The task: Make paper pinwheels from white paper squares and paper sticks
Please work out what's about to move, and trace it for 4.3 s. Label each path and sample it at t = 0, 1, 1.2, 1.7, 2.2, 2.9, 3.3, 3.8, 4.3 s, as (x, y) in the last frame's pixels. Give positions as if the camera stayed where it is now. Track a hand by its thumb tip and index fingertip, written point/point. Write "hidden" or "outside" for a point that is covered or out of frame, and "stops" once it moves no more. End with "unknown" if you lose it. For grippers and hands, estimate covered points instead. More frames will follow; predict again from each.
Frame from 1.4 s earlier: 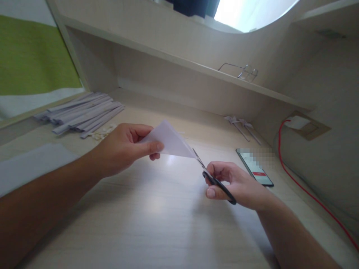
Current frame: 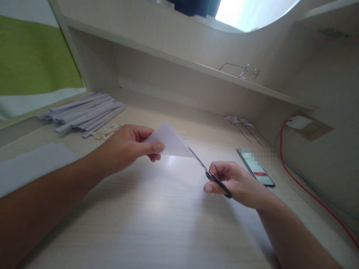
white paper square: (171, 143) (177, 155) (177, 155) (177, 155) (180, 160) (180, 161) (181, 167) stops
black-handled scissors: (209, 174) (204, 175) (204, 175) (205, 175) (202, 177) (202, 177) (200, 177) stops
left hand: (166, 147)/(160, 154) (172, 155)/(164, 168) (173, 155)/(165, 168) (173, 154)/(165, 168) (176, 161)/(166, 173) (176, 161)/(168, 173) (179, 169)/(169, 181) stops
right hand: (201, 190)/(218, 186) (197, 193)/(204, 189) (197, 193)/(206, 188) (196, 190)/(212, 187) (195, 193)/(204, 188) (193, 191)/(208, 188) (190, 192)/(202, 188) stops

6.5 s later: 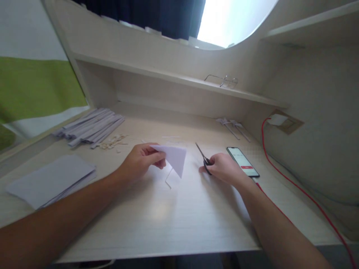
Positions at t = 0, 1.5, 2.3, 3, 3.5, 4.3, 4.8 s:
white paper square: (175, 157) (184, 150) (182, 160) (184, 167) (184, 168) (182, 161) (186, 163)
black-handled scissors: (205, 160) (203, 174) stops
left hand: (169, 155)/(166, 162) (176, 149)/(175, 154) (182, 160)/(181, 158) (177, 161)/(185, 160) (176, 161)/(187, 153) (172, 152)/(180, 151) (178, 154)/(181, 151)
right hand: (201, 168)/(211, 172) (194, 152)/(189, 153) (184, 160)/(184, 160) (193, 164)/(182, 159) (187, 165)/(185, 165) (189, 165)/(187, 155) (193, 160)/(190, 155)

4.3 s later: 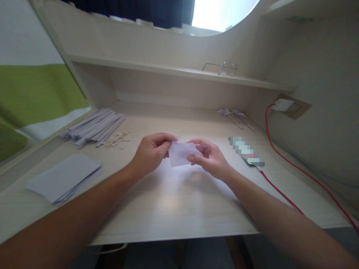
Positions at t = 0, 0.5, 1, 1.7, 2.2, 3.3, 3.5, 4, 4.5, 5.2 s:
white paper square: (182, 153) (186, 154) (184, 156) (189, 145) (188, 148) (189, 146) (187, 143) (190, 150) (190, 150) (191, 153)
left hand: (171, 145)/(179, 143) (178, 146)/(181, 143) (173, 146)/(179, 144) (184, 152)/(181, 161) (186, 162)/(186, 168) (187, 159)/(184, 167) (181, 155)/(179, 162) (183, 149)/(184, 152) (183, 149)/(183, 153) (184, 153)/(179, 162)
right hand: (189, 156)/(186, 147) (193, 151)/(190, 146) (190, 153)/(184, 146) (192, 141)/(193, 154) (193, 143)/(197, 157) (192, 145)/(199, 156) (190, 149)/(191, 151) (187, 156)/(184, 155) (195, 145)/(190, 146) (201, 137)/(201, 143)

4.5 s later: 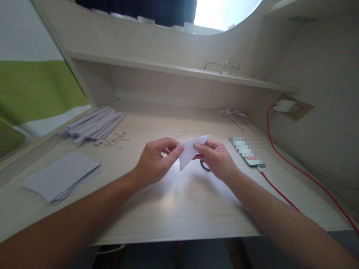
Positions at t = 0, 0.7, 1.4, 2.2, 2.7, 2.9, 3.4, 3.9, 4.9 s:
white paper square: (190, 150) (192, 153) (179, 138) (190, 151) (194, 161) (195, 161) (190, 152) (185, 150) (182, 144)
left hand: (183, 149)/(183, 153) (184, 153)/(180, 162) (170, 140)/(169, 150) (183, 153)/(176, 164) (186, 162)/(179, 171) (187, 163)/(180, 171) (182, 153)/(177, 162) (175, 150)/(186, 143) (183, 153)/(179, 158)
right hand: (195, 145)/(191, 146) (202, 137)/(201, 143) (187, 155)/(189, 160) (193, 146)/(189, 151) (196, 143)/(196, 146) (198, 144)/(199, 146) (193, 145)/(192, 154) (190, 154)/(194, 164) (192, 147)/(193, 153)

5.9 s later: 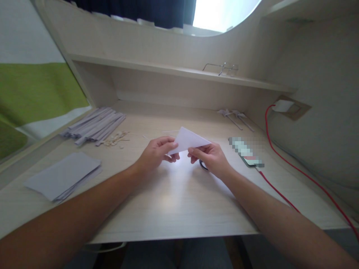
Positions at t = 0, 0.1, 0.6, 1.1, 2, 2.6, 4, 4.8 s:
white paper square: (188, 140) (188, 139) (193, 141) (187, 143) (188, 146) (191, 149) (182, 154) (174, 143)
black-handled scissors: (201, 163) (201, 163) (201, 163) (201, 163) (201, 163) hidden hidden (205, 154)
left hand: (180, 145)/(182, 148) (175, 140)/(180, 145) (180, 146)/(180, 147) (175, 148)/(177, 148) (179, 150)/(173, 154) (178, 153)/(174, 158) (179, 153)/(178, 159) (174, 143)/(173, 149)
right hand: (188, 150)/(189, 155) (189, 150)/(190, 154) (189, 150)/(190, 155) (202, 136)/(196, 142) (194, 146)/(197, 149) (191, 152)/(194, 155) (189, 152)/(189, 157) (212, 162)/(212, 163)

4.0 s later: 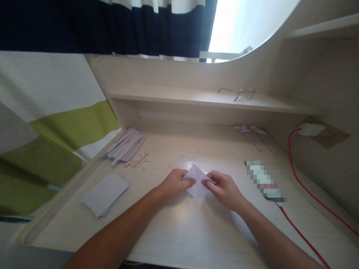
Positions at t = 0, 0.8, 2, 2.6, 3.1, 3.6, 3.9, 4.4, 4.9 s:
white paper square: (197, 182) (190, 169) (192, 172) (189, 169) (187, 168) (182, 166) (182, 166) (183, 169) (184, 170)
black-handled scissors: hidden (220, 185) (217, 185) (218, 179) (213, 181) (208, 181) (208, 193) (205, 198) (206, 199)
left hand: (195, 181)/(193, 186) (190, 171)/(189, 174) (192, 173)/(188, 177) (188, 170)/(183, 176) (185, 170)/(179, 182) (181, 172)/(177, 182) (180, 173)/(176, 186) (180, 174)/(175, 189) (181, 175)/(175, 190)
right hand: (204, 181)/(204, 185) (227, 190)/(227, 191) (222, 191)/(223, 193) (211, 187)/(215, 186) (207, 190)/(213, 191) (202, 191)/(208, 193) (204, 207)/(210, 205) (201, 219)/(209, 212) (202, 219)/(211, 213)

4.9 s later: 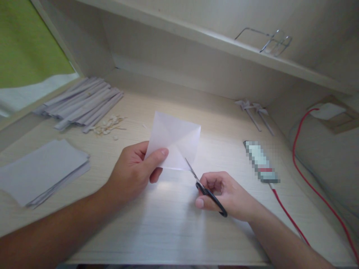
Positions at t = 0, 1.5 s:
white paper square: (173, 143) (179, 151)
left hand: (169, 151)/(157, 172) (174, 157)/(160, 175)

